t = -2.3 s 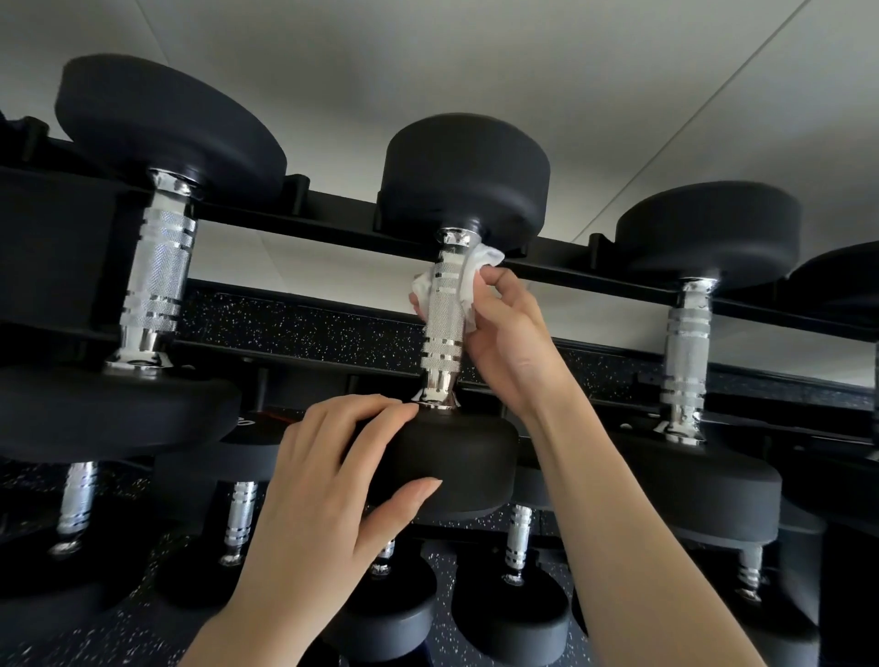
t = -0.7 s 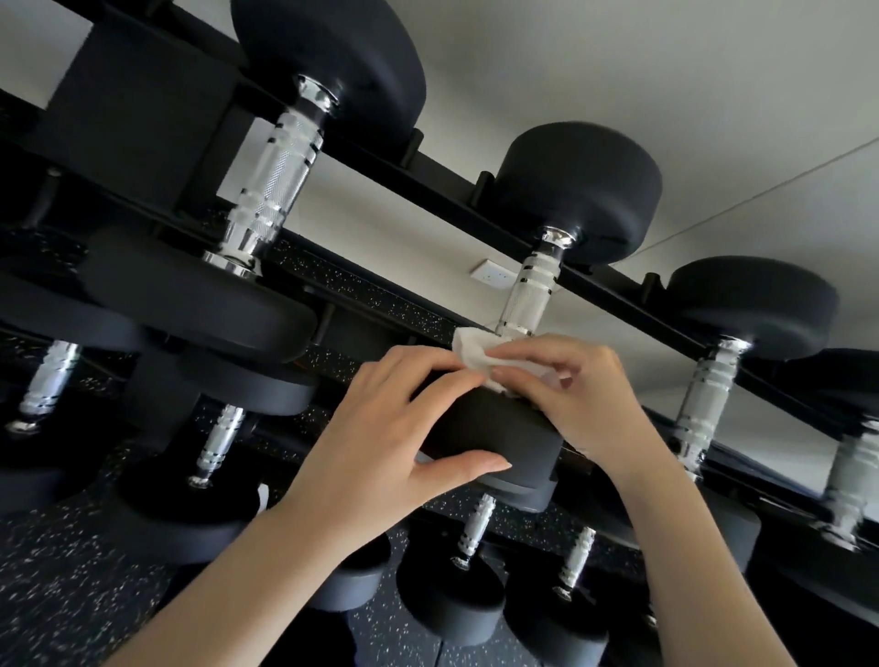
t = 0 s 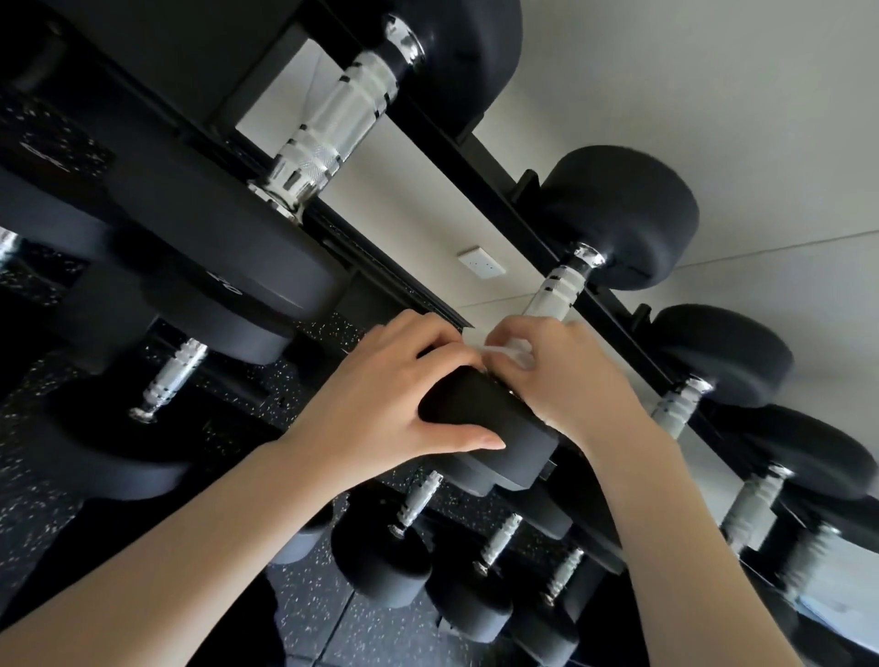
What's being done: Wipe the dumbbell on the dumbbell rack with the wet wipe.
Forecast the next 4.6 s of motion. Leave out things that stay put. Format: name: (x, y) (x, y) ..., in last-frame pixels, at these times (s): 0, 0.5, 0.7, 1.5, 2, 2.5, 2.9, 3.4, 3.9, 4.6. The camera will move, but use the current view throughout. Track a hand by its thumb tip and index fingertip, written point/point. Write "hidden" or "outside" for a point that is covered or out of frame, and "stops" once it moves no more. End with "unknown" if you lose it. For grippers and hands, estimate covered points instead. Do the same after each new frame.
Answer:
white wet wipe: (503, 353) (518, 314) (539, 279) (574, 256) (585, 291) (738, 422) (722, 416) (697, 388) (642, 471) (650, 470)
left hand: (499, 434)/(480, 369) (499, 428)/(473, 366) (499, 429)/(473, 367) (498, 432)/(473, 367) (500, 434)/(472, 371) (644, 523)/(608, 449) (680, 556)/(641, 480) (673, 559)/(649, 480) (666, 566)/(638, 486) (667, 569)/(640, 488)
right hand: (483, 348)/(481, 345) (512, 308)/(516, 296) (536, 276)/(537, 269) (584, 263)/(590, 266) (586, 297)/(584, 299) (744, 425)/(747, 427) (733, 424)/(726, 427) (704, 393)/(706, 387) (642, 476)/(650, 474) (647, 472)/(656, 480)

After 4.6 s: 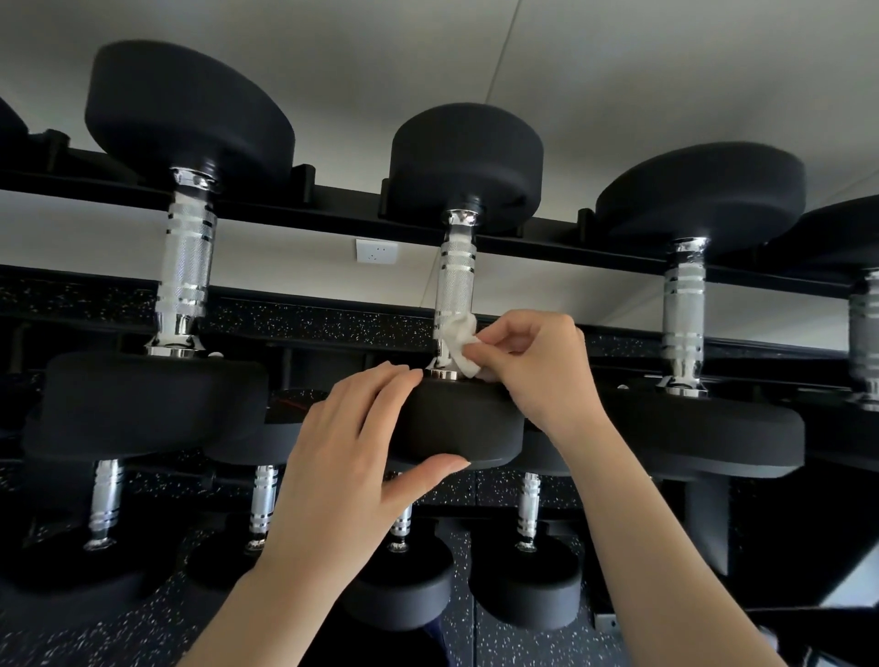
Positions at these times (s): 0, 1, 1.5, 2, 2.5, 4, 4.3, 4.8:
white wet wipe: (461, 344) (482, 234) (469, 255) (461, 285) (465, 337) (430, 334) (437, 310) (431, 234)
left hand: (460, 447)/(414, 371) (461, 444)/(418, 372) (464, 445)/(420, 373) (461, 444)/(418, 372) (458, 443)/(416, 371) (435, 453)/(404, 371) stops
right hand: (463, 348)/(472, 351) (474, 227)/(481, 237) (470, 247)/(446, 249) (467, 279)/(432, 287) (459, 348)/(454, 338) (423, 337)/(426, 333) (430, 306)/(432, 304) (430, 223)/(440, 228)

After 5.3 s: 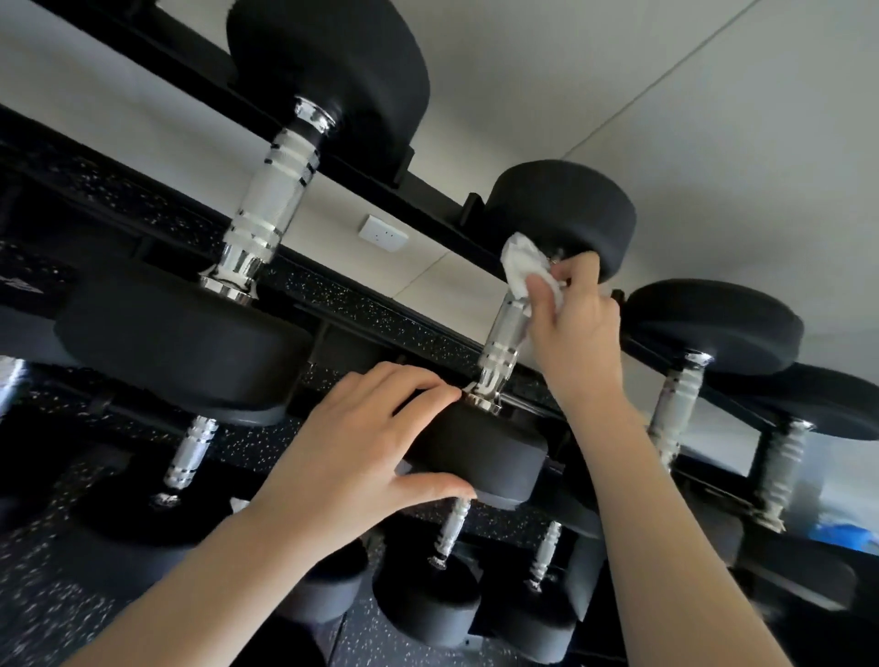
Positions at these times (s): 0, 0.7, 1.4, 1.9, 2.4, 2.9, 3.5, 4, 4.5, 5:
white wet wipe: (527, 268) (737, 408) (707, 369) (698, 367) (694, 368) (658, 451) (672, 457) (696, 422) (706, 367) (695, 368)
left hand: (474, 481)/(454, 394) (673, 544)/(639, 468) (729, 563)/(690, 485) (729, 561)/(690, 483) (730, 560)/(689, 482) (724, 560)/(684, 485) (730, 559)/(689, 484) (734, 559)/(689, 486) (730, 561)/(688, 483) (718, 558)/(682, 482)
right hand: (536, 277)/(552, 274) (742, 426)/(734, 427) (717, 381)/(712, 374) (707, 377)/(708, 368) (700, 375)/(705, 369) (662, 460)/(673, 459) (669, 464)/(683, 467) (689, 425)/(701, 434) (700, 375)/(710, 383) (691, 374)/(685, 364)

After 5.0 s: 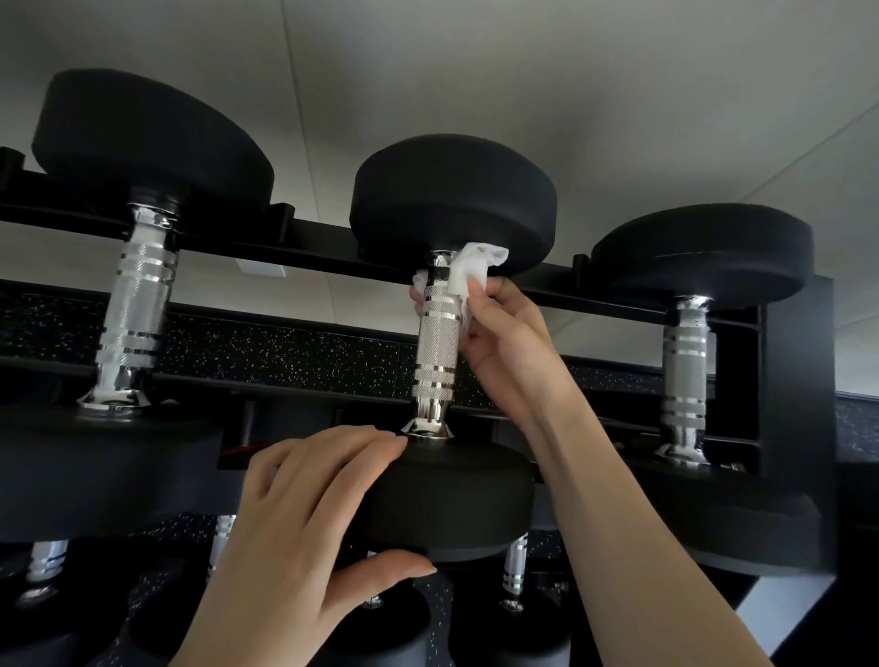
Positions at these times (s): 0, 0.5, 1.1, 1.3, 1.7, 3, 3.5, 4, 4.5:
white wet wipe: (468, 275) (469, 285) (460, 327) (458, 335) (462, 332) (464, 337) (460, 387) (462, 389) (423, 388)
right hand: (461, 285)/(459, 275) (458, 296)/(426, 290) (452, 331)/(413, 336) (451, 344)/(412, 351) (472, 319)/(426, 334) (460, 334)/(447, 333) (459, 383)/(444, 389) (459, 397)/(459, 404) (428, 414)/(430, 390)

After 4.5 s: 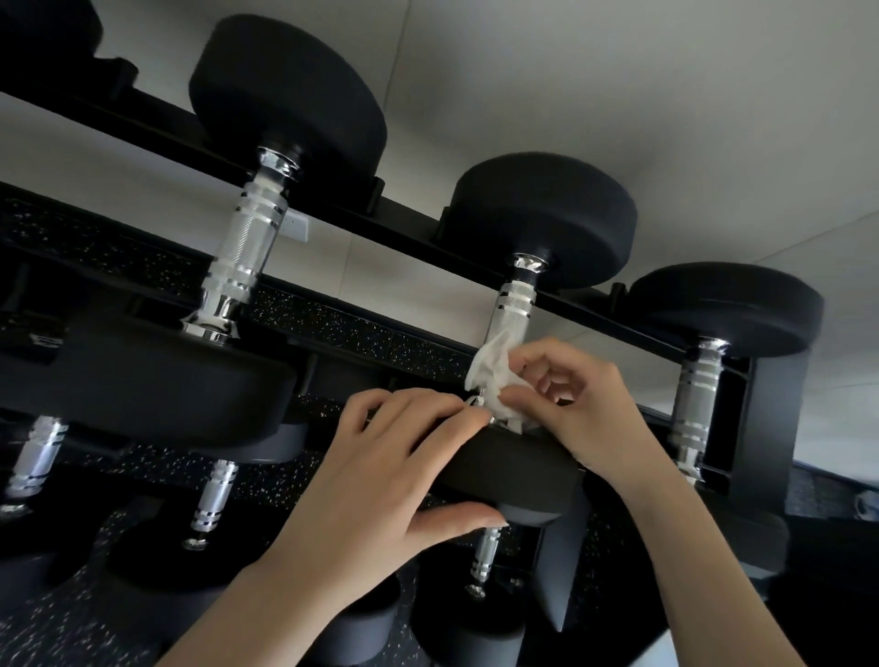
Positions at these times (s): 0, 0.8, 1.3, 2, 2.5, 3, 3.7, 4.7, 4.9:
white wet wipe: (496, 371) (474, 372) (495, 295) (510, 291) (696, 351) (722, 359) (710, 352) (703, 463) (699, 458)
left hand: (509, 501)/(485, 411) (469, 501)/(449, 407) (468, 498)/(447, 404) (464, 499)/(445, 408) (678, 530)/(621, 438) (754, 577)/(708, 483) (757, 561)/(697, 477) (758, 566)/(706, 480) (757, 566)/(707, 480)
right hand: (495, 395)/(503, 374) (458, 366)/(462, 349) (481, 281)/(488, 261) (519, 297)/(525, 276) (705, 359)/(711, 342) (733, 364)/(733, 348) (720, 357)/(722, 346) (701, 472)/(721, 469) (701, 469)/(716, 467)

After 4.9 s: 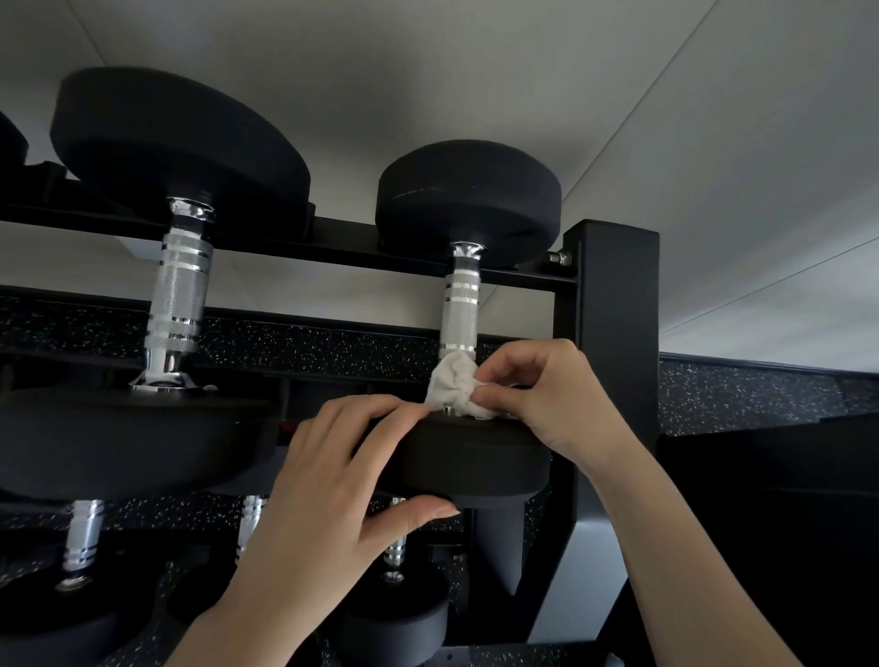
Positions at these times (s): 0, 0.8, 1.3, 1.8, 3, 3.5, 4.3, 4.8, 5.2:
white wet wipe: (457, 384) (475, 266) (481, 271) (479, 268) (478, 308) (473, 373) (463, 385) (423, 383) (436, 375)
left hand: (454, 494)/(427, 406) (457, 492)/(430, 408) (455, 494)/(429, 407) (456, 495)/(430, 408) (455, 491)/(424, 404) (456, 492)/(427, 405) (451, 497)/(425, 406) (406, 497)/(389, 407) (398, 494)/(393, 410)
right hand: (469, 395)/(471, 390) (487, 275)/(484, 267) (487, 277)/(486, 267) (485, 280)/(483, 281) (479, 301)/(498, 317) (475, 375)/(501, 376) (453, 387)/(449, 376) (401, 395)/(412, 386) (407, 388)/(414, 375)

